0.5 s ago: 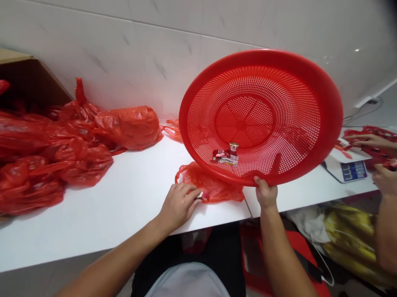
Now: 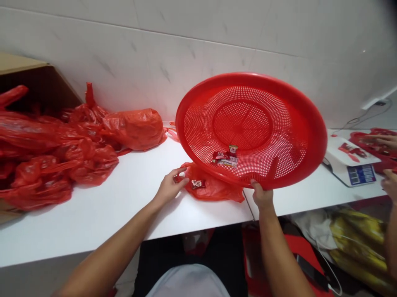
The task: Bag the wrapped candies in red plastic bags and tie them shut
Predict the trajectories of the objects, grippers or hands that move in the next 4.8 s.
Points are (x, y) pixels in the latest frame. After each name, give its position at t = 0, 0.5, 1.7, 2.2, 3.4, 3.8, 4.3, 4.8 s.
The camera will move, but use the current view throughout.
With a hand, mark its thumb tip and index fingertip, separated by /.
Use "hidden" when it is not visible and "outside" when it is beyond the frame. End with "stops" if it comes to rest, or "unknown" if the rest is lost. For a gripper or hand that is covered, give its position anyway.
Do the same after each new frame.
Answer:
red plastic bag: (212, 187) (212, 182) (210, 180) (209, 170) (202, 196) (195, 202) (196, 191) (193, 187)
handful of wrapped candies: (217, 171) (207, 185) (207, 183) hidden hidden hidden hidden hidden
left hand: (188, 178)/(187, 169) (190, 172)/(190, 163) (188, 178)/(189, 171) (181, 147)/(176, 129) (208, 184)/(212, 171) (201, 172)/(203, 179) (177, 169)/(175, 175) (198, 190)/(192, 164)

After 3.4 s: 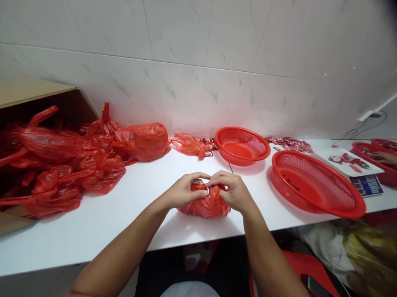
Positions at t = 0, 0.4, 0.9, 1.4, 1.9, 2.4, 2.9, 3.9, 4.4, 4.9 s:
red plastic bag: (205, 204) (198, 210) (199, 199) (196, 196) (196, 194) (197, 191) (115, 147) (97, 135) stops
red plastic bag: (190, 145) (190, 145) (190, 145) (190, 145) (190, 145) (190, 145) (190, 145) (186, 166) (189, 192) (199, 182)
left hand: (210, 191)/(214, 179) (204, 180)/(206, 186) (182, 177)/(180, 183) (201, 197)/(196, 172) (190, 171)/(189, 183) (199, 193)/(198, 173) (127, 155)/(123, 155) (186, 185)/(189, 173) (173, 210)/(179, 203) (190, 177)/(182, 157)
right hand: (213, 188)/(204, 186) (210, 185)/(199, 179) (228, 194)/(229, 207) (203, 190)/(208, 203) (213, 186)/(212, 202) (210, 181)/(207, 197) (207, 182)/(205, 189) (209, 179)/(212, 175) (204, 183)/(205, 186) (216, 183)/(210, 180)

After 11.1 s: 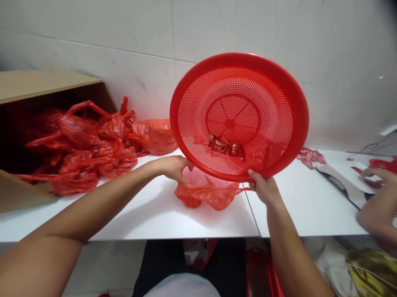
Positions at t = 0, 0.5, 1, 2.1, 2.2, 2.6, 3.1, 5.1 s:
red plastic bag: (207, 191) (210, 190) (208, 189) (213, 182) (214, 196) (203, 205) (200, 201) (32, 139)
large red colander: (238, 117) (242, 120) (334, 199) (325, 200) stops
left hand: (187, 184)/(193, 172) (193, 186)/(202, 168) (178, 169)/(169, 154) (208, 155)/(204, 154) (214, 165)/(213, 161) (202, 176)/(199, 175) (208, 169)/(216, 176) (146, 163)/(133, 146)
right hand: (247, 170)/(254, 177) (251, 172)/(251, 170) (319, 215)/(310, 211) (206, 170)/(211, 149) (195, 172)/(198, 161) (213, 159)/(206, 172) (214, 177)/(206, 177) (222, 204)/(222, 211)

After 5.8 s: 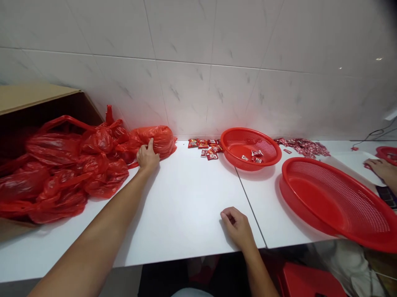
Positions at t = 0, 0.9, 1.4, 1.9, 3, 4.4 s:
stuffed red bag of bags: (154, 142) (188, 183) (200, 170) (155, 144) stops
crumpled bunch of red bags: hidden hidden (171, 136) (173, 203) (157, 202) (138, 177)
red plastic bag: hidden hidden hidden hidden (239, 159) (252, 215)
left hand: (159, 153)/(154, 143) (184, 178)/(184, 158) (132, 118)/(142, 116) (159, 186)/(163, 182) (153, 165)/(153, 165) (232, 228)/(243, 225)
right hand: (224, 214)/(223, 220) (205, 189)/(206, 184) (209, 185)/(208, 177) (203, 165)/(196, 162) (264, 164)/(262, 167) (252, 205)/(257, 219)

